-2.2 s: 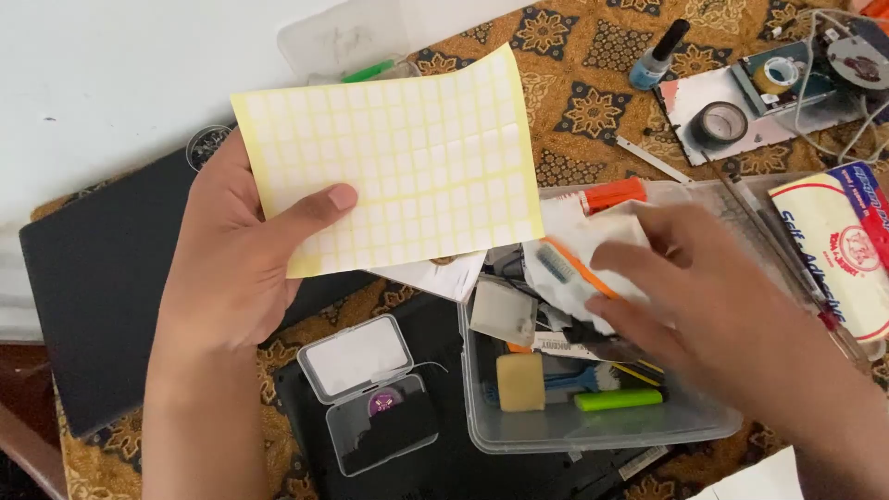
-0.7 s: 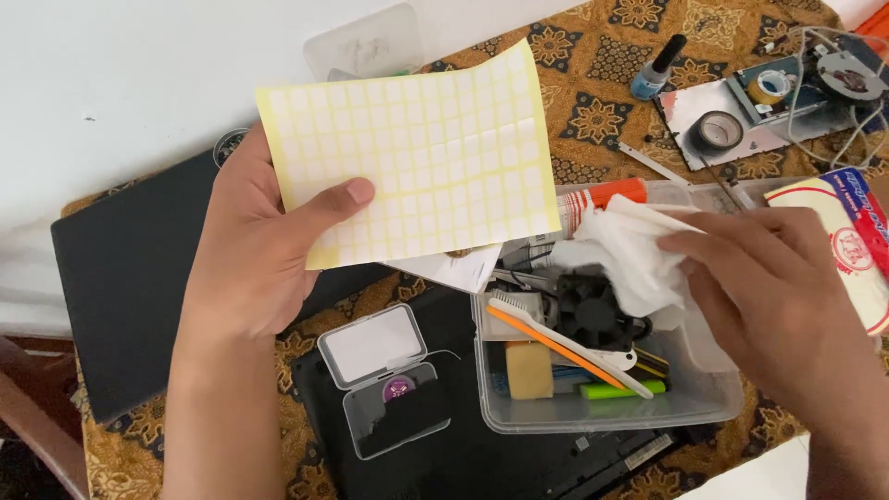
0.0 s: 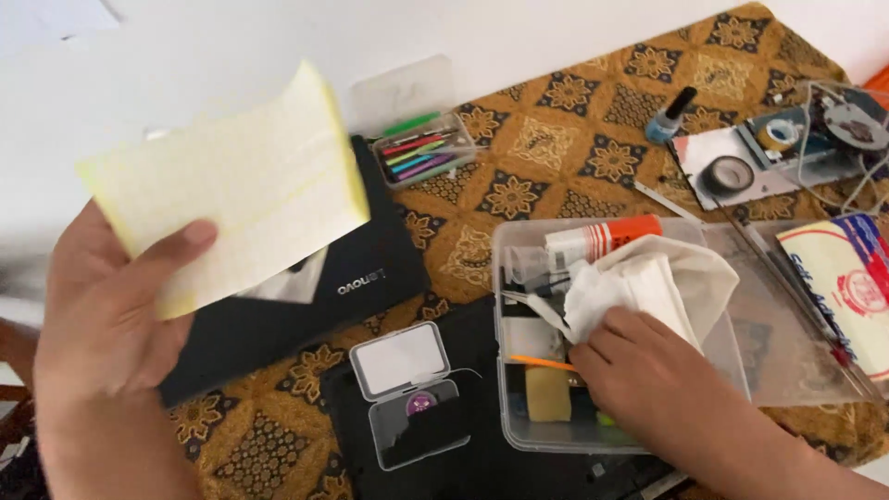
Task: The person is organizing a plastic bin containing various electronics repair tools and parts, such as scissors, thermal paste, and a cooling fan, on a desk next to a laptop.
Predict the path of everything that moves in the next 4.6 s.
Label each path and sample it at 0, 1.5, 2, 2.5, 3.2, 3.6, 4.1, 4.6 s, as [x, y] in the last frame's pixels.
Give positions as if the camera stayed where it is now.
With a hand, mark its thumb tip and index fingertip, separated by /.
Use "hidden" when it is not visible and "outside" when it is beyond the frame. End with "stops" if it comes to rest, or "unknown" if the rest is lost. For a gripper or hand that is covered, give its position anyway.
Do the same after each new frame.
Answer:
yellow sheet of white labels: [233, 192] [232, 312] [250, 301] [236, 308] stops
white paper tissue: [625, 296] [623, 315] [766, 304] [761, 390] [799, 370] [828, 265] [795, 247] [770, 270]
orange plastic pry tool: [558, 365] [435, 143] stops
black-handled scissors: hidden hidden [616, 318] [619, 321] [671, 312] [693, 180] [712, 152] [708, 174]
thin white plastic strip: hidden hidden hidden hidden hidden [603, 205] [603, 205] [538, 208]
left hand: [210, 224]/[184, 160] [203, 331]/[172, 320] [256, 313]/[196, 277] [607, 374]/[623, 288] [587, 352]/[618, 305] [571, 337]/[584, 297] [504, 229]/[511, 204] [495, 220]/[511, 220]
right hand: [588, 370]/[596, 377] [571, 317]/[550, 282] [806, 283]/[834, 249] [683, 340]/[674, 297] [741, 303]/[735, 280] [764, 144]/[758, 140] [770, 123]/[778, 143] [765, 160]/[760, 165]

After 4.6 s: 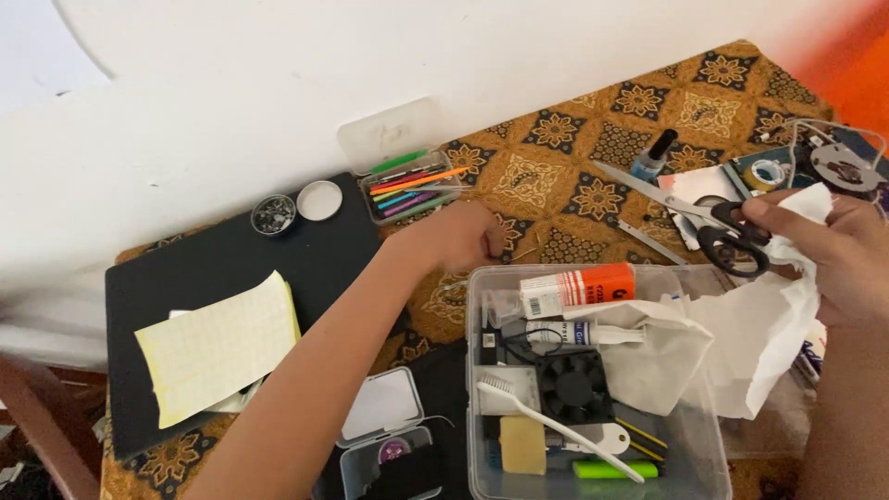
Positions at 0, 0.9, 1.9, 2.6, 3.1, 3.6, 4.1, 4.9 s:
white paper tissue: [761, 319] [770, 323] [774, 335] [769, 326] [778, 346] [736, 375] [707, 388] [688, 353]
black-handled scissors: [697, 217] [708, 217] [729, 217] [723, 215] [693, 299] [605, 334] [596, 361] [596, 361]
thermal paste syringe: [581, 333] [581, 333] [627, 300] [391, 169] [424, 209] [413, 329] [408, 321] [407, 316]
thin white plastic strip: [525, 250] [603, 447] [621, 471] stops
left hand: [483, 261]/[499, 260] [577, 437]/[570, 448] [643, 282]/[621, 267] [361, 170]/[351, 162] [393, 196]/[386, 203] [394, 278]/[407, 274] [377, 279]/[389, 269] [375, 287]/[387, 274]
right hand: [753, 206]/[749, 211] [762, 209]/[791, 235] [782, 208]/[778, 207] [770, 205]/[766, 210] [739, 272]/[723, 269] [652, 310]/[645, 292] [631, 331]/[633, 296] [606, 306]/[609, 237]

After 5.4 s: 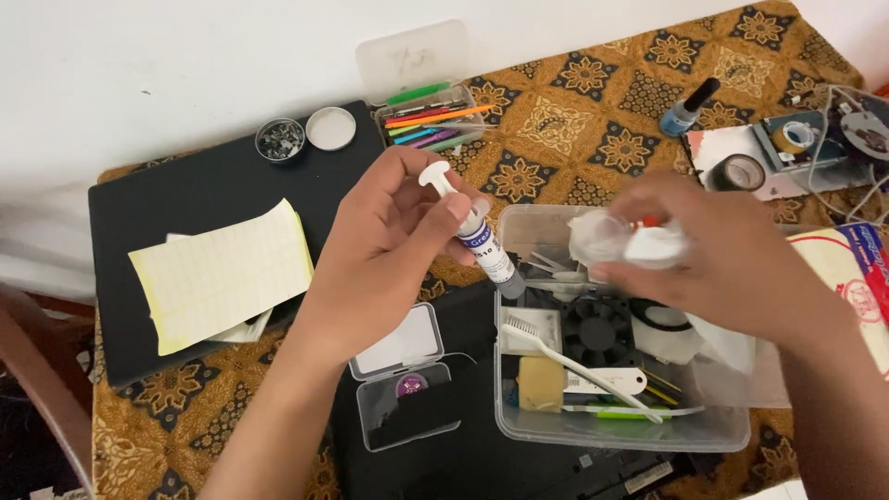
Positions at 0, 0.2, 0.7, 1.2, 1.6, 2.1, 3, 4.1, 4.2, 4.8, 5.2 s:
white paper tissue: [702, 317] [690, 330] [751, 286] [768, 375] [764, 347] [745, 324] [762, 348] [727, 327] [723, 325] [721, 330] [718, 334]
black-handled scissors: [632, 301] [632, 301] [625, 302] [595, 397] [654, 375] [632, 343] [680, 272] [654, 272] stops
thermal paste syringe: [476, 233] [508, 243] [540, 239] [543, 227] [540, 227] [543, 230] [557, 226] stops
off-white cloth: [664, 333] [664, 333] [634, 280] [632, 366] [633, 333] [652, 330] [671, 224] [646, 227] stops
white toothbrush: [581, 369] [581, 369] [581, 369] [581, 369] [581, 369] [581, 369] [581, 369] [622, 350] [630, 362] [619, 378] [585, 324]
orange and white carton: [646, 232] [646, 232] [646, 232] [646, 232] [646, 232] [646, 232] [650, 240] [646, 234] [641, 233] [632, 238] [627, 243]
flat metal pry blade: [606, 379] [606, 379] [606, 379] [606, 379] [606, 379] [606, 379] [606, 379] [606, 379] [606, 379] [623, 385] [653, 316]
left hand: [462, 199]/[461, 196] [505, 212]/[498, 195] [547, 206]/[534, 186] [534, 203]/[520, 173] [525, 210]/[515, 179] [534, 215]/[533, 173] [587, 352]/[593, 290] [583, 368]/[577, 368] [593, 374]/[580, 376] [554, 359]/[557, 386] [610, 349]/[570, 356]
right hand: [608, 277]/[617, 211] [577, 264]/[581, 207] [653, 341]/[664, 276] [676, 459]/[637, 397] [691, 421]/[677, 383] [716, 407]/[686, 327] [735, 275]/[737, 271] [679, 268]/[711, 259] [679, 266]/[714, 261] stops

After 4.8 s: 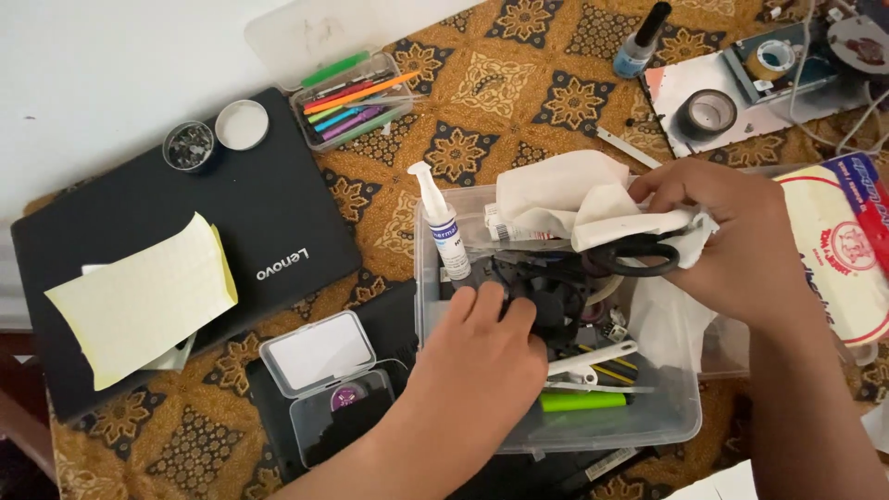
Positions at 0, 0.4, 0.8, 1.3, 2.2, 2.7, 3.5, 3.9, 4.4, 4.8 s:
white paper tissue: [672, 306] [670, 310] [669, 311] [671, 313] [671, 308] [670, 316] [693, 319] [674, 314] stops
black-handled scissors: [583, 251] [582, 268] [591, 273] [600, 277] [576, 262] [601, 274] [661, 273] [622, 284] [632, 280] [592, 279]
off-white cloth: [576, 199] [579, 210] [583, 210] [588, 214] [570, 205] [586, 209] [608, 208] [604, 211] [609, 213] [584, 216]
white toothbrush: [569, 364] [518, 317] [563, 258] [530, 324] [530, 324] [530, 324] [530, 324] [530, 324] hidden hidden
black and yellow screwdriver: [613, 369] [613, 369] [613, 369] [613, 369] [613, 369] [613, 369] [667, 349] [537, 260] [575, 273] outside
flat metal pry blade: [572, 372] [587, 300] [539, 246] [372, 157] hidden hidden hidden hidden hidden hidden
left hand: [497, 351]/[501, 380] [543, 342]/[496, 356] [536, 286]/[498, 343] [412, 158]/[454, 217] [360, 110]/[372, 79] [536, 330]/[520, 330] [681, 365]/[670, 362] [570, 283]/[561, 278] [583, 293]/[536, 326] outside
right hand: [623, 240]/[659, 229] [629, 241]/[662, 235] [630, 239]/[658, 227] [627, 237]/[657, 229] [632, 243]/[661, 230] [634, 236]/[655, 229] [628, 244]/[644, 222] [632, 232]/[661, 236] [633, 232]/[654, 236] [635, 245]/[641, 223]

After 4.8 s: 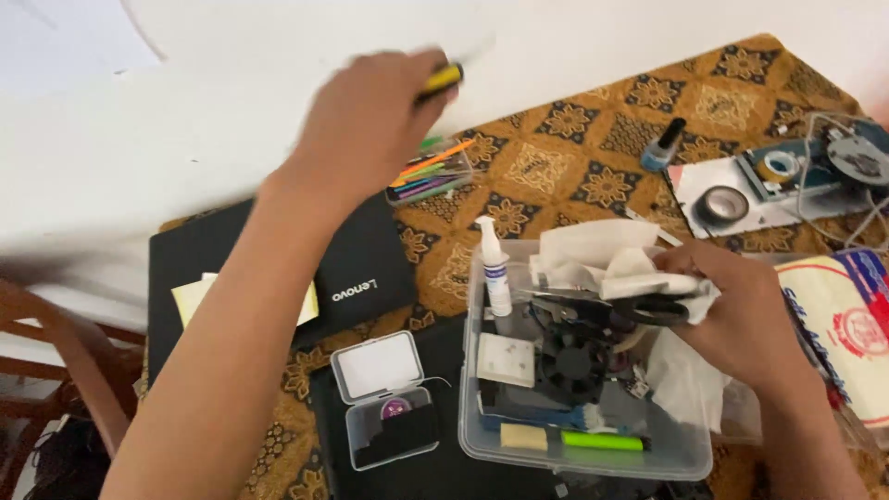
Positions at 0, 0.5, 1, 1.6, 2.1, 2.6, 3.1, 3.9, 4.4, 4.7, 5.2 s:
white paper tissue: [688, 368] [684, 366] [682, 368] [684, 368] [707, 372] [718, 415] [716, 407] [815, 232] [814, 280] [731, 346] [707, 391]
black-handled scissors: [611, 304] [610, 303] [610, 303] [610, 309] [595, 359] [599, 351] stops
thermal paste syringe: [495, 268] [495, 268] [495, 268] [495, 268] [495, 268] [495, 268] [532, 289] [525, 308] stops
off-white cloth: [607, 257] [601, 251] [594, 251] [593, 259] [600, 318] [613, 364] [613, 364] [613, 364] [680, 401] [666, 381] [660, 366]
black and yellow screwdriver: [439, 81] [450, 152] [459, 131] [449, 148] [457, 153] stops
left hand: [449, 91]/[424, 98] [433, 159]/[448, 145] [454, 133]/[460, 127] [435, 154]/[435, 144] [436, 144]/[439, 135] [459, 305]/[461, 243] [489, 300]/[543, 280] [527, 344]/[546, 274] [688, 352]/[686, 287] [679, 369]/[679, 300] [582, 376]/[656, 365]
right hand: [656, 302]/[661, 283] [655, 301]/[678, 296] [648, 304]/[661, 283] [652, 306]/[666, 293] [665, 401]/[660, 340] [682, 379]/[644, 313] [663, 323]/[665, 281] outside outside [722, 353]/[700, 330] [735, 398]/[690, 345]

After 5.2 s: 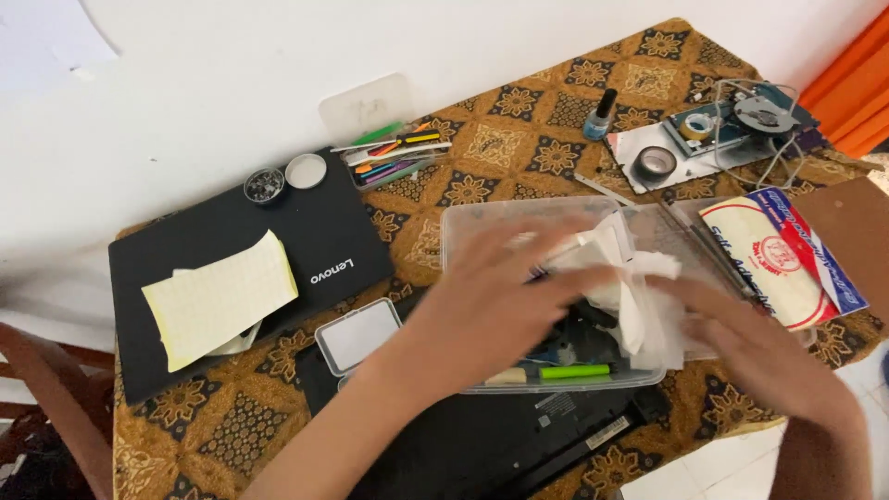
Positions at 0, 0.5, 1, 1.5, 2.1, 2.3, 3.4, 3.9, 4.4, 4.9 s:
white paper tissue: [660, 312] [661, 310] [717, 281] [681, 273] [575, 357] [594, 338] stops
off-white cloth: [615, 278] [608, 248] [560, 188] [542, 182] [533, 183] [535, 215] [551, 269] [540, 254] stops
small bottle with yellow label and black cap: hidden hidden hidden hidden hidden hidden [608, 203] [666, 207] [586, 239] [471, 190]
left hand: [553, 303]/[611, 274] [564, 229]/[554, 249] [507, 192]/[525, 168] [487, 183]/[502, 175] [480, 180]/[501, 167] [493, 226]/[501, 214] [502, 306]/[523, 250] [588, 247]/[567, 151] [561, 253]/[575, 197] [475, 220]/[480, 182]
right hand: [682, 313]/[642, 279] [638, 338]/[637, 299] [724, 324]/[723, 276] [715, 336]/[689, 287] [624, 399]/[594, 385] [616, 239]/[613, 233] [644, 224]/[640, 186] [709, 233]/[695, 221] [666, 291]/[638, 262] [685, 239]/[678, 204]

